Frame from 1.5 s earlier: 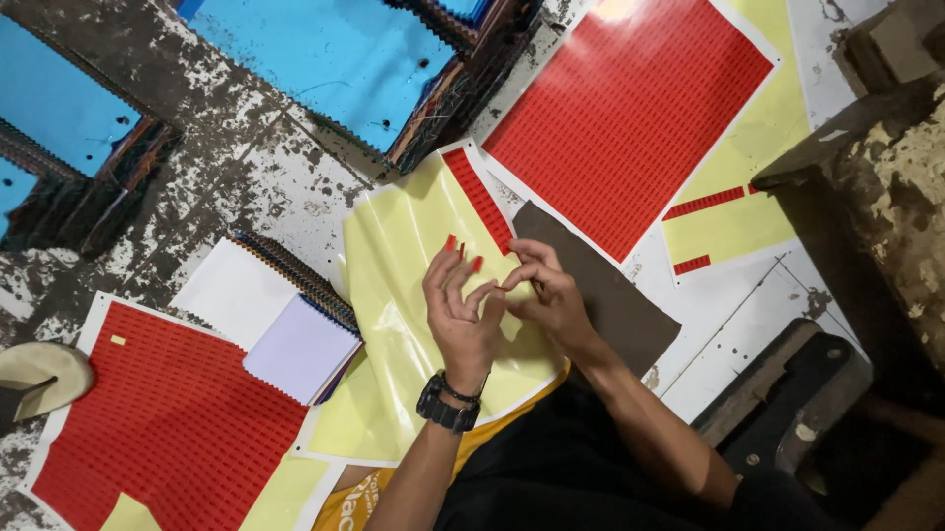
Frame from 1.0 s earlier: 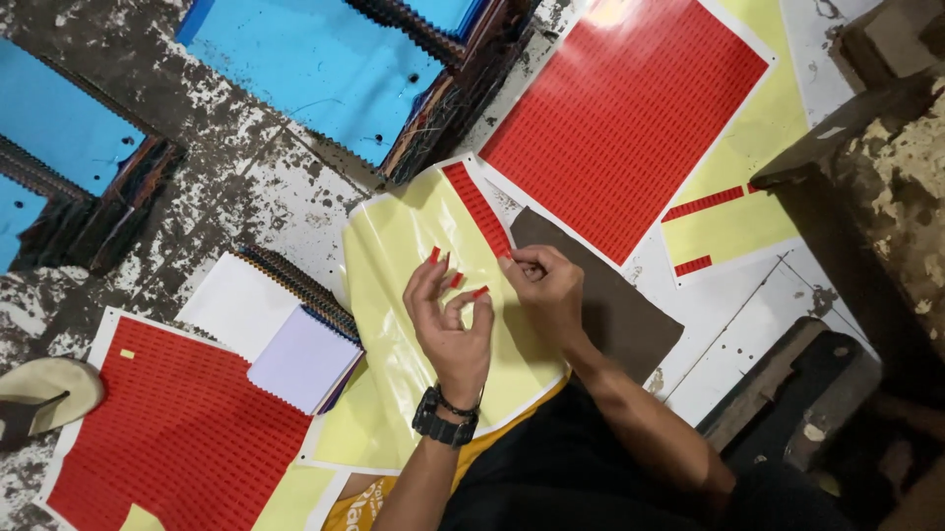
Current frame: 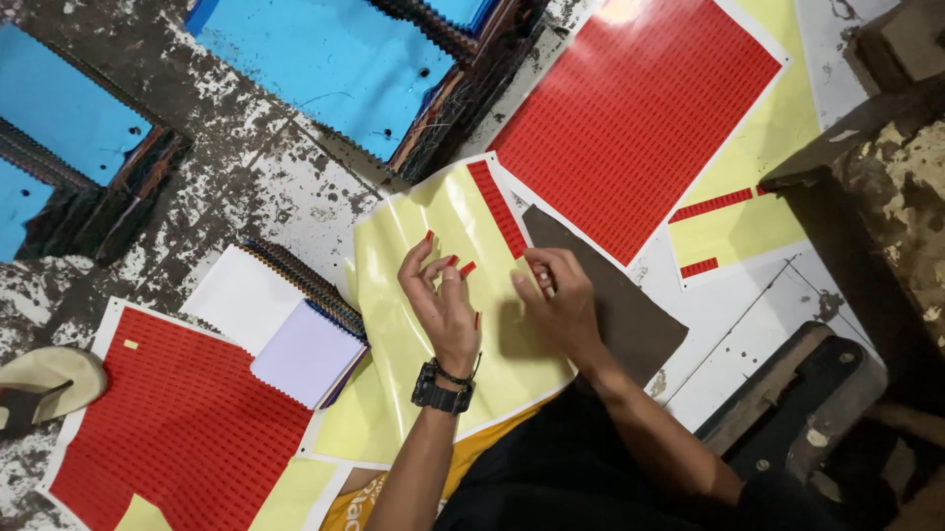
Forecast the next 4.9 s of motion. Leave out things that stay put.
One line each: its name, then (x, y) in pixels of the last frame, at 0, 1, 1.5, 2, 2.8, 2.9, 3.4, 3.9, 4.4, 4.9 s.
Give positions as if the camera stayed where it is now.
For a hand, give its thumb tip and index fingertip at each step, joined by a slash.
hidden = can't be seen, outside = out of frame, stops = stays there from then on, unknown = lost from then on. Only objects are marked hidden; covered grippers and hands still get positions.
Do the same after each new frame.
yellow sticker backing sheet with red strip: (450, 307) (467, 325) stops
left hand: (449, 269)/(427, 245) (420, 277)/(421, 247) (270, 340)/(309, 312) (160, 424)/(196, 391) (208, 339)/(200, 319) (206, 338)/(198, 316) (207, 336)/(189, 313) (163, 365)/(116, 345) (174, 360)/(140, 331) (199, 344)/(184, 320)
right hand: (514, 275)/(527, 254) (479, 334)/(487, 321) (350, 302)/(341, 290) (224, 375)/(222, 377) (222, 300)/(222, 300) (222, 304)/(226, 302) (218, 289)/(209, 291) (204, 293)/(204, 298) (215, 314)/(212, 308) (233, 296)/(231, 296)

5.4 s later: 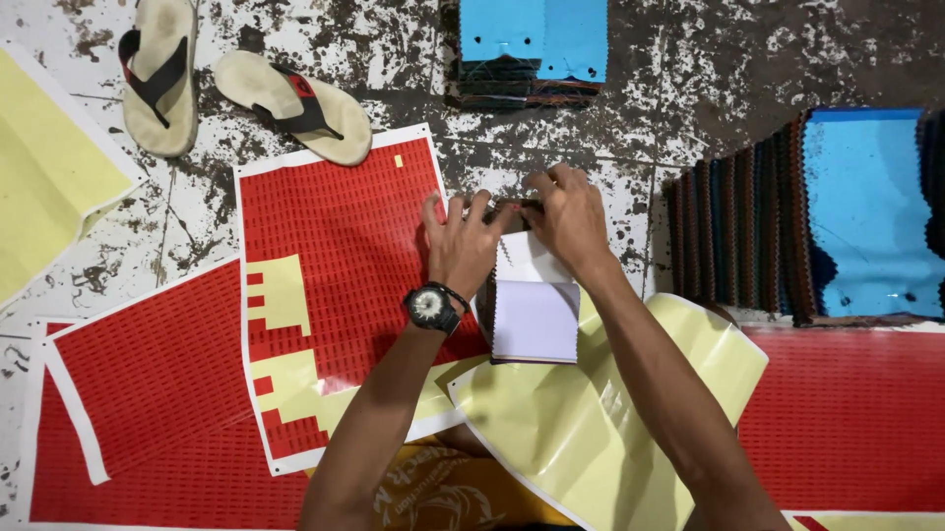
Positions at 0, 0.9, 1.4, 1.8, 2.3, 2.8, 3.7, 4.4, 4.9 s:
left hand: (488, 224)/(506, 212) (486, 220)/(504, 192) (486, 218)/(505, 211) (488, 216)/(502, 212) (475, 214)/(493, 184) (474, 218)/(497, 208) (477, 207)/(484, 178) (471, 188)/(474, 176) (484, 218)/(505, 217)
right hand: (533, 213)/(530, 188) (525, 233)/(521, 228) (524, 222)/(521, 222) (532, 206)/(535, 208) (521, 233)/(519, 225) (523, 221)/(517, 218) (536, 215)/(534, 219) (525, 232)/(522, 227) (522, 221)/(519, 219)

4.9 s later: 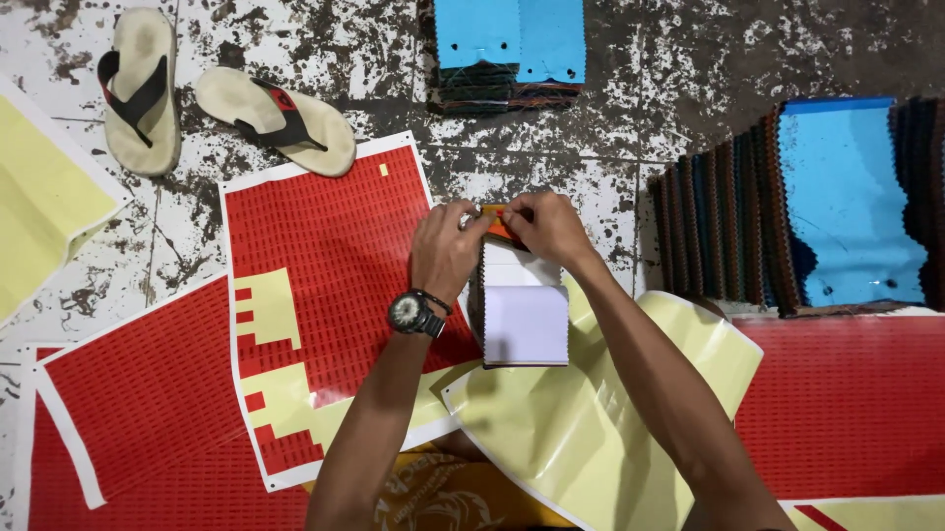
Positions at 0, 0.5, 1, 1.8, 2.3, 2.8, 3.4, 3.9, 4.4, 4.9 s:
yellow sticker backing sheet with red strip: (602, 413) (602, 413) (602, 413) (602, 413) (602, 413) (602, 413) (602, 413) (602, 413) (602, 413) (627, 415)
small multicolored fabric swatch book: (524, 286) (524, 285) (525, 286) (523, 286) (523, 285) (522, 283) (521, 285) (519, 285) (521, 282) (502, 276)
left hand: (469, 222)/(490, 220) (468, 226)/(487, 213) (487, 185)/(497, 176) (467, 224)/(478, 217) (473, 230)/(491, 221) (459, 227)/(478, 206) (471, 216)/(490, 213) (483, 233)/(494, 223) (487, 239)/(497, 218) (667, 363)/(678, 367)
right hand: (507, 223)/(504, 221) (515, 213)/(517, 208) (494, 251)/(486, 244) (503, 227)/(498, 223) (515, 232)/(517, 218) (521, 217)/(525, 223) (524, 239)/(508, 214) (535, 293)/(526, 288) (512, 370)/(513, 347) (743, 412)/(758, 395)

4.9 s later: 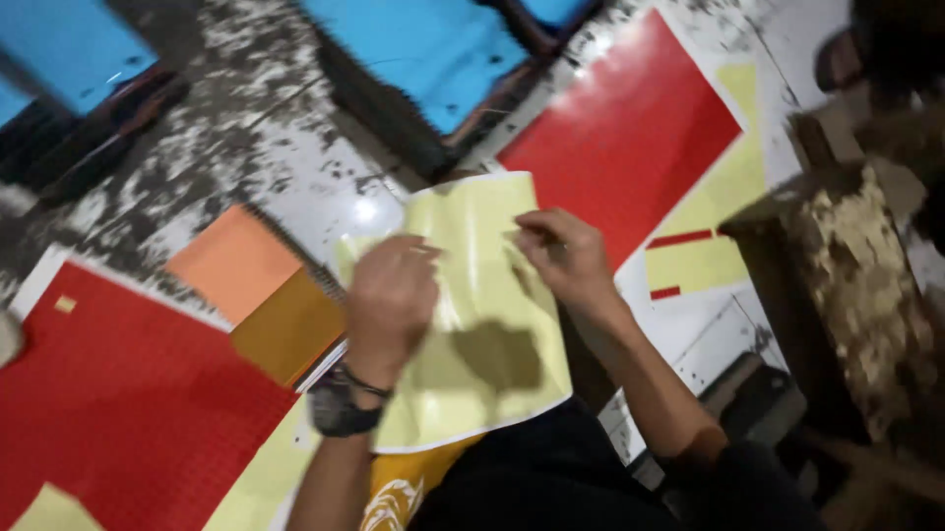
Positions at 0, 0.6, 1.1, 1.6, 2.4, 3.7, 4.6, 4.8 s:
yellow sticker backing sheet with red strip: (465, 310) (455, 301) (444, 308) (447, 310) (450, 312) (453, 307) (462, 299) (467, 295)
left hand: (420, 264)/(433, 258) (522, 300)/(509, 244) (505, 289)/(498, 234) (493, 247)/(490, 245) (489, 244)/(458, 220) (474, 245)/(432, 210) (483, 254)/(446, 218) (475, 251)/(437, 218)
right hand: (517, 242)/(515, 221) (554, 275)/(541, 260) (505, 252)/(510, 241) (505, 250)/(514, 236) (495, 238)/(504, 228) (486, 234)/(495, 229) (496, 227)/(504, 219) (494, 239)/(500, 229)

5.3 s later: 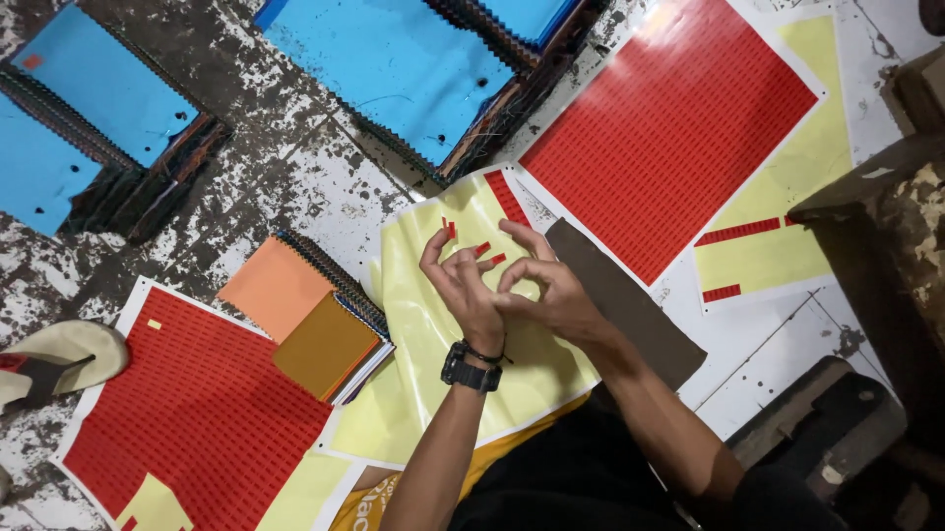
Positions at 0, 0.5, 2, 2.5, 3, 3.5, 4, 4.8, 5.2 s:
left hand: (461, 252)/(439, 233) (455, 256)/(435, 234) (439, 264)/(441, 242) (442, 263)/(442, 240) (436, 263)/(440, 240) (371, 282)/(387, 248) (139, 425)/(205, 388) (185, 362)/(228, 349) (237, 340)/(237, 321)
right hand: (493, 304)/(498, 292) (513, 230)/(523, 222) (521, 226)/(522, 214) (516, 221)/(519, 216) (503, 253)/(511, 248) (441, 340)/(451, 296) (229, 372)/(220, 368) (261, 328)/(260, 325) (244, 302)/(243, 300)

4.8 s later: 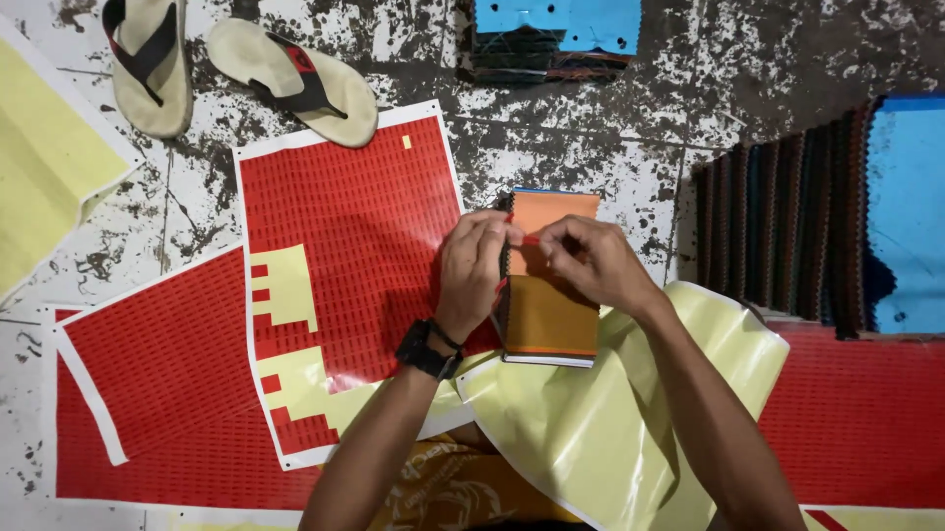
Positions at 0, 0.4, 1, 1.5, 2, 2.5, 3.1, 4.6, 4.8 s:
left hand: (497, 226)/(518, 245) (500, 233)/(515, 221) (508, 231)/(525, 211) (485, 216)/(495, 181) (501, 218)/(518, 197) (492, 225)/(509, 211) (502, 219)/(515, 212) (492, 214)/(521, 208) (503, 217)/(525, 209)
right hand: (544, 252)/(543, 249) (536, 214)/(533, 211) (537, 217)/(540, 218) (542, 208)/(535, 206) (537, 226)/(533, 216) (542, 218)/(538, 215) (544, 204)/(541, 201) (543, 216)/(539, 215) (544, 219)/(550, 216)

